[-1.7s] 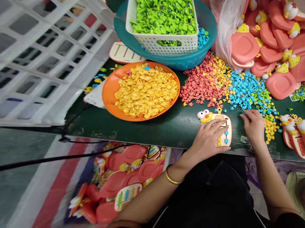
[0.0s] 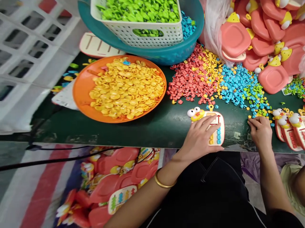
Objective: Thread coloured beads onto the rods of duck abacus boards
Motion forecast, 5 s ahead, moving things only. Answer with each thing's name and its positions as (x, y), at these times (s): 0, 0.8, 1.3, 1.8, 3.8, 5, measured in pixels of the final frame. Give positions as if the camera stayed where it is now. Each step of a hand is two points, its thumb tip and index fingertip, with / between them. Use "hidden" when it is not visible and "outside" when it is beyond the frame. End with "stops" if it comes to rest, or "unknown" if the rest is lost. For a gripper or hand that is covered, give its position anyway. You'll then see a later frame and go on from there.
duck abacus board: (212, 128) (206, 131) (206, 131) (206, 134) outside hidden
duck abacus board: hidden hidden hidden hidden outside (235, 123)
stack of duck abacus boards: (290, 130) (290, 130) (290, 130) (290, 130) (293, 122) hidden
left hand: (224, 150)/(221, 125) (219, 138)/(224, 137) (217, 127)/(218, 133) (198, 127)/(189, 114) outside/(286, 125) (185, 153)/(191, 147)
right hand: (249, 121)/(246, 120) (225, 137)/(220, 134) (221, 129)/(217, 127) (216, 121)/(219, 122) outside (239, 133)/(240, 125)

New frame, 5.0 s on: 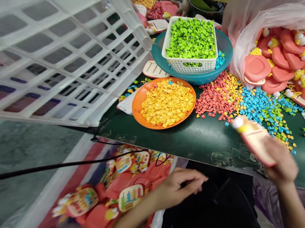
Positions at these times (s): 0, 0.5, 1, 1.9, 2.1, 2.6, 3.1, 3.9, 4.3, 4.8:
duck abacus board: (256, 142) (232, 151) (233, 150) (232, 154) stops
left hand: (208, 164)/(213, 159) (227, 157)/(234, 146) (226, 156)/(233, 147) (228, 164)/(230, 147) (229, 162)/(228, 147) (229, 161)/(227, 151) (228, 160)/(230, 148) (228, 160)/(234, 150) (228, 159)/(226, 148) (229, 160)/(239, 151)
right hand: (260, 153)/(260, 145) (233, 116)/(230, 118) (241, 134)/(236, 134) (242, 123)/(239, 122) (234, 120)/(232, 118) (242, 141)/(236, 137) (244, 143)/(236, 141) (229, 120)/(226, 122) (242, 146)/(235, 142) (233, 121)/(230, 122)

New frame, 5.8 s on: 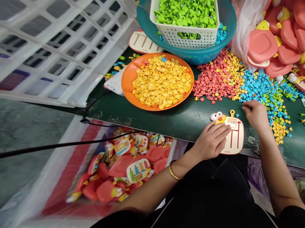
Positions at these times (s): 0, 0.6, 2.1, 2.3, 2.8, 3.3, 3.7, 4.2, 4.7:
duck abacus board: (230, 134) (227, 131) (224, 130) (226, 130) (226, 130) stops
left hand: (225, 140)/(233, 131) (225, 138)/(224, 129) (226, 138)/(223, 134) (227, 138)/(228, 128) (226, 137)/(227, 125) (228, 138)/(223, 127) (229, 138)/(223, 128) (226, 138)/(234, 130) (227, 135)/(227, 125)
right hand: (242, 105)/(238, 104) (239, 114)/(238, 114) (232, 123)/(223, 122) (218, 93)/(215, 95) (222, 92)/(217, 91) (234, 119)/(228, 118) (234, 127)/(228, 128) (205, 101)/(203, 103) (234, 117)/(229, 116)

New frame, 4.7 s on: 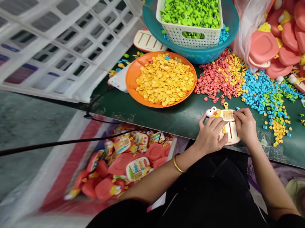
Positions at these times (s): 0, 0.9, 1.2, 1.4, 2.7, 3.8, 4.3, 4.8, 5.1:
left hand: (228, 134)/(228, 123) (227, 135)/(228, 120) (229, 137)/(230, 121) (229, 136)/(226, 124) (229, 134)/(234, 122) (236, 136)/(235, 122) (235, 137)/(231, 127) (237, 136)/(236, 125) (235, 137)/(232, 125)
right hand: (235, 116)/(229, 115) (236, 108)/(232, 109) (242, 109)/(238, 108) (240, 111)/(235, 110) (238, 107)/(235, 108) (250, 108)/(247, 109) (236, 120)/(232, 122) (243, 111)/(240, 111) (238, 121)/(232, 120)

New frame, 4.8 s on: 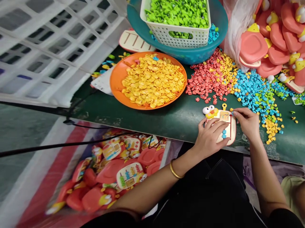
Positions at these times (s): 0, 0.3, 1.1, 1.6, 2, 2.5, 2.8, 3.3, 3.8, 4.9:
duck abacus board: (222, 127) (222, 126) (229, 126) (228, 126) (229, 124) stops
left hand: (230, 136)/(229, 125) (229, 137)/(226, 125) (236, 137)/(236, 123) (236, 137)/(235, 124) (237, 136)/(239, 120) (238, 137)/(243, 125) (237, 137)/(244, 131) (238, 137)/(238, 122) (241, 138)/(240, 118) (243, 141)/(239, 117)
right hand: (236, 110)/(233, 111) (231, 121)/(225, 120) (257, 107)/(254, 108) (241, 116)/(235, 113) (255, 120)/(249, 114) (266, 113)/(265, 109) (242, 119)/(235, 115) (243, 122)/(237, 117) (244, 123)/(237, 123) (249, 116)/(243, 115)

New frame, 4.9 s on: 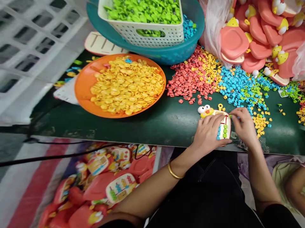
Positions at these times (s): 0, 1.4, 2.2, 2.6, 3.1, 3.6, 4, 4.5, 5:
duck abacus board: (218, 127) (215, 127) (211, 131) (114, 183) outside stops
duck abacus board: (234, 42) (234, 42) (234, 42) (231, 40) (192, 127) (199, 136) (202, 136) (202, 136) (205, 134)
left hand: (232, 141)/(225, 116) (233, 127)/(226, 138) (210, 136)/(194, 123) (117, 196)/(134, 162) (160, 121)/(186, 111) (199, 135)/(189, 116) (207, 146)/(197, 123) (202, 145)/(204, 132) (203, 142)/(200, 134)
right hand: (235, 115)/(230, 114) (229, 137)/(227, 136) (226, 124)/(223, 120) (226, 56)/(231, 63) (210, 132)/(202, 126) (209, 108)/(209, 110) (211, 132)/(202, 130) (205, 104)/(202, 105) (219, 120)/(212, 120)

